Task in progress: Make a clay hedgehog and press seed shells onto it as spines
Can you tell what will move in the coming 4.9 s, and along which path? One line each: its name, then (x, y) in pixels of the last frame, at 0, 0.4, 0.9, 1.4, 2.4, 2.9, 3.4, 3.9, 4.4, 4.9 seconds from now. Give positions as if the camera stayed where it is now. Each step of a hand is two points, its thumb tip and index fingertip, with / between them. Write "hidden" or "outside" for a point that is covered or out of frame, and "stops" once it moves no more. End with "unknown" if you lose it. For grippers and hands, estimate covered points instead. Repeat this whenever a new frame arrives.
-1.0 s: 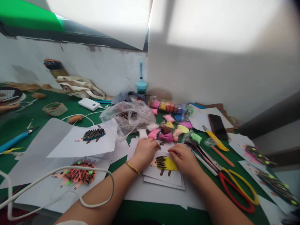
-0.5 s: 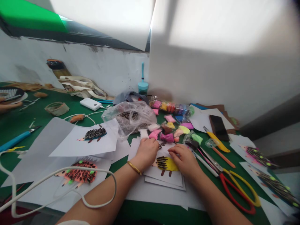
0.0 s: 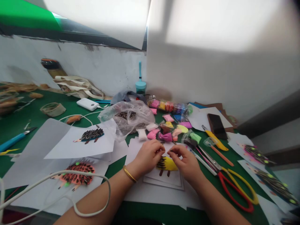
dark seed shell: (167, 153) (167, 161) (167, 161) (166, 161) hidden hidden hidden hidden hidden hidden
left hand: (163, 151)/(164, 153) (155, 151)/(158, 152) (156, 151)/(158, 153) (156, 152)/(157, 153) (156, 152)/(158, 153) (155, 154)/(159, 155) (156, 153)/(160, 155) (154, 154)/(163, 153) stops
right hand: (171, 152)/(170, 153) (172, 161)/(170, 162) (170, 160)/(170, 163) (168, 160)/(168, 163) (170, 161)/(168, 163) (169, 159)/(168, 163) (168, 160)/(168, 163) (170, 158)/(169, 160) (169, 158)/(166, 158) (168, 158)/(165, 158)

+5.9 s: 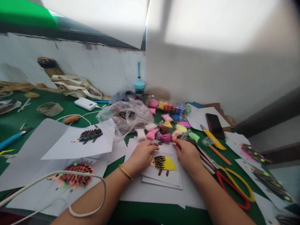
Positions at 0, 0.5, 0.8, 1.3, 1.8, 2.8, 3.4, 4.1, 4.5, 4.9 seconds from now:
dark seed shell: (173, 144) (170, 157) (169, 157) (168, 159) (166, 160) (166, 161) hidden hidden hidden hidden
dark seed shell: hidden hidden hidden hidden hidden hidden hidden (156, 144) (160, 145) (166, 157)
left hand: (152, 151)/(159, 150) (152, 151)/(159, 150) (151, 152)/(159, 150) (151, 152)/(159, 150) (152, 152)/(159, 151) (152, 152)/(159, 151) (152, 152)/(159, 151) (153, 146)/(158, 141) (157, 146)/(159, 147) (164, 156)/(165, 158)
right hand: (177, 145)/(174, 143) (173, 160)/(168, 156) (174, 160)/(168, 158) (171, 161)/(165, 155) (170, 162)/(169, 163) (170, 162)/(167, 164) (170, 162)/(168, 165) (174, 158)/(172, 160) (171, 153)/(169, 152) (170, 157)/(169, 160)

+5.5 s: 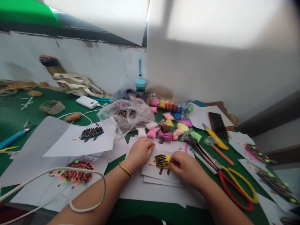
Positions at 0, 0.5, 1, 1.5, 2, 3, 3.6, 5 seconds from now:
right hand: (172, 163)/(173, 166) (170, 163)/(171, 167) (169, 163)/(170, 166) (173, 163)/(171, 166) (172, 165)/(172, 166) (170, 164)/(167, 166) (169, 163)/(166, 166) (173, 159)/(171, 160)

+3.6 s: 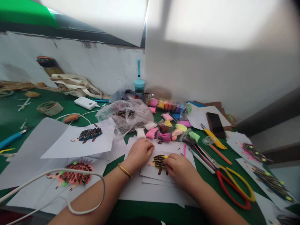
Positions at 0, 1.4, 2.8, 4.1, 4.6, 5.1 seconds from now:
right hand: (168, 164)/(165, 167) (171, 159)/(170, 160) (177, 155)/(173, 155) (172, 167)/(170, 169) stops

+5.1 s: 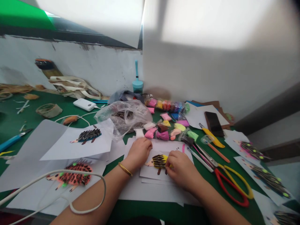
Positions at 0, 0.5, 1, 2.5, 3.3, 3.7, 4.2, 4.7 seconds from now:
dark seed shell: hidden hidden hidden hidden hidden (190, 149) (184, 149) (177, 151)
left hand: (151, 146)/(151, 148) (151, 146)/(153, 148) (158, 154)/(161, 148) (152, 155)/(163, 145) (150, 152)/(160, 144) (146, 144)/(153, 139) (145, 145)/(152, 141) (150, 150)/(157, 143)
right hand: (169, 166)/(168, 168) (172, 157)/(172, 158) (169, 154)/(167, 156) (167, 154)/(165, 156) (176, 147)/(171, 144) (198, 153)/(192, 148) (184, 152)/(182, 153) (181, 159)/(175, 152)

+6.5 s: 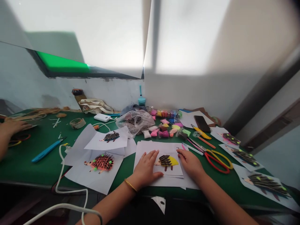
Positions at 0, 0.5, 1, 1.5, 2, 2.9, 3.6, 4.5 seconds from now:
dark seed shell: (178, 150) (175, 153) (176, 159) (174, 159) (174, 158) (170, 158) hidden hidden
left hand: (162, 176)/(159, 151) (160, 176)/(159, 150) (153, 162)/(155, 148) (159, 166)/(156, 150) (163, 185)/(164, 178) (162, 184)/(165, 177) (162, 185)/(164, 178) (162, 187)/(164, 178)
right hand: (180, 154)/(176, 150) (177, 154)/(176, 155) (180, 161)/(177, 161) (176, 161)/(174, 160) (177, 159)/(175, 160) (173, 158)/(172, 160) (172, 158)/(171, 160) (179, 158)/(174, 148)

